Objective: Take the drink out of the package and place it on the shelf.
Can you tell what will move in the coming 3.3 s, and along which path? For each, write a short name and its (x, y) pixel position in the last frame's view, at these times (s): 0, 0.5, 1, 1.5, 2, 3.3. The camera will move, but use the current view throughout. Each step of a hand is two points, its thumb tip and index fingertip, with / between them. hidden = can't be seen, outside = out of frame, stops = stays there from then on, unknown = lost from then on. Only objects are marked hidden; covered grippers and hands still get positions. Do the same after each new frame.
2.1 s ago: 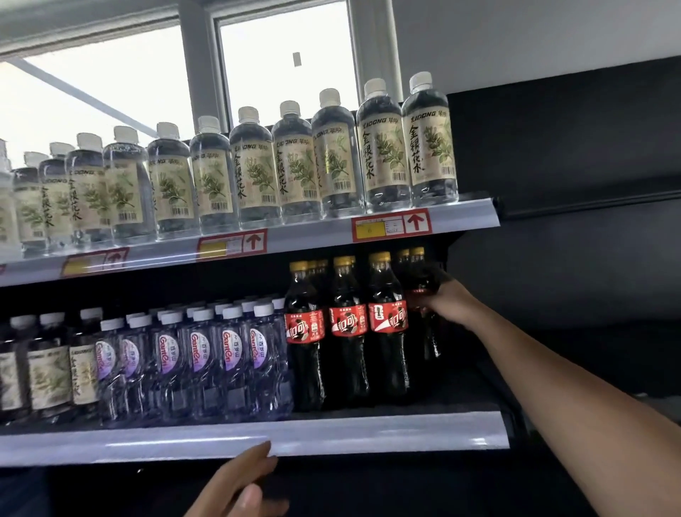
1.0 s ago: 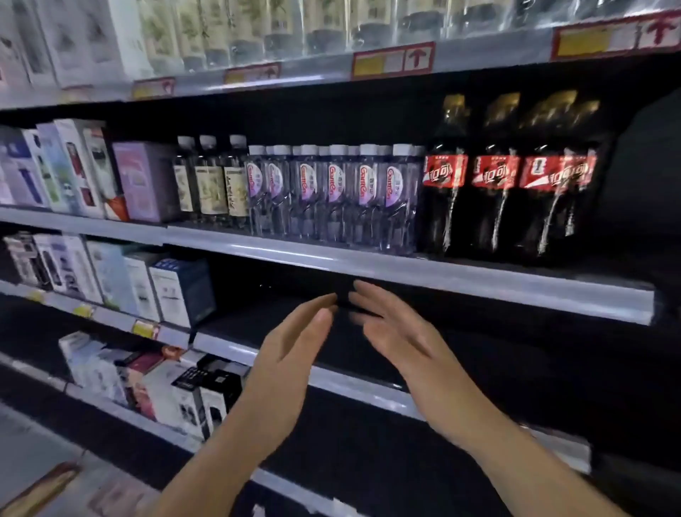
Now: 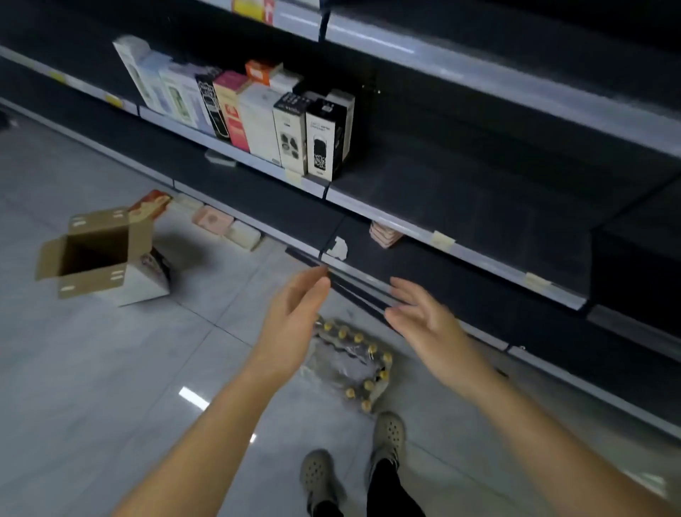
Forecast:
cola bottle with yellow cap: (350, 393) (350, 393) (350, 393) (349, 393) (341, 379) (454, 218)
left hand: (326, 278)/(330, 266) (335, 326)/(336, 325) (334, 351)/(338, 348) (330, 351)/(333, 346) (332, 356)/(334, 351) (467, 250)/(461, 222)
right hand: (388, 309)/(389, 277) (356, 359)/(350, 347) (349, 377)/(353, 384) (342, 387)/(340, 390) (344, 380)/(341, 378) (500, 103)/(502, 103)

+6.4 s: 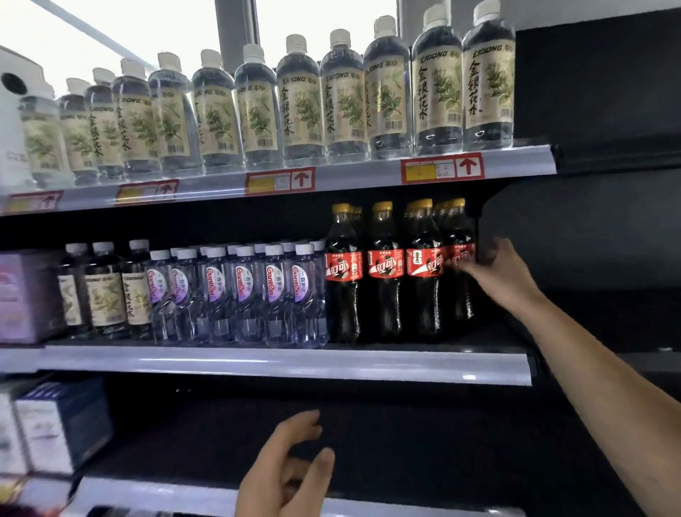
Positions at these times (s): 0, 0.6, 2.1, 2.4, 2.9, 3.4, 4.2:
cola bottle with yellow cap: (461, 267) hidden hidden hidden hidden (448, 279) (448, 279)
left hand: (337, 454)/(332, 419) outside outside outside outside outside outside
right hand: (452, 261)/(477, 244) outside outside outside outside outside (80, 432)/(147, 348)

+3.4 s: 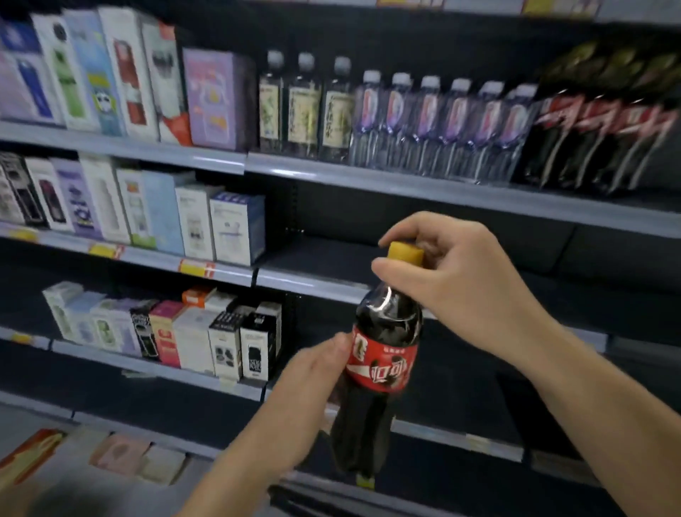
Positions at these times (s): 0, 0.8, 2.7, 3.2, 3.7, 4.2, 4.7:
cola bottle with yellow cap: (380, 362) (643, 206) (679, 136) (679, 136) outside outside hidden
left hand: (359, 332)/(380, 355) (656, 237)/(636, 206) unknown
right hand: (373, 267)/(381, 253) (654, 119)/(664, 84) (673, 124)/outside (669, 132)/outside outside (559, 247)/(557, 224) (367, 449)/(363, 431)

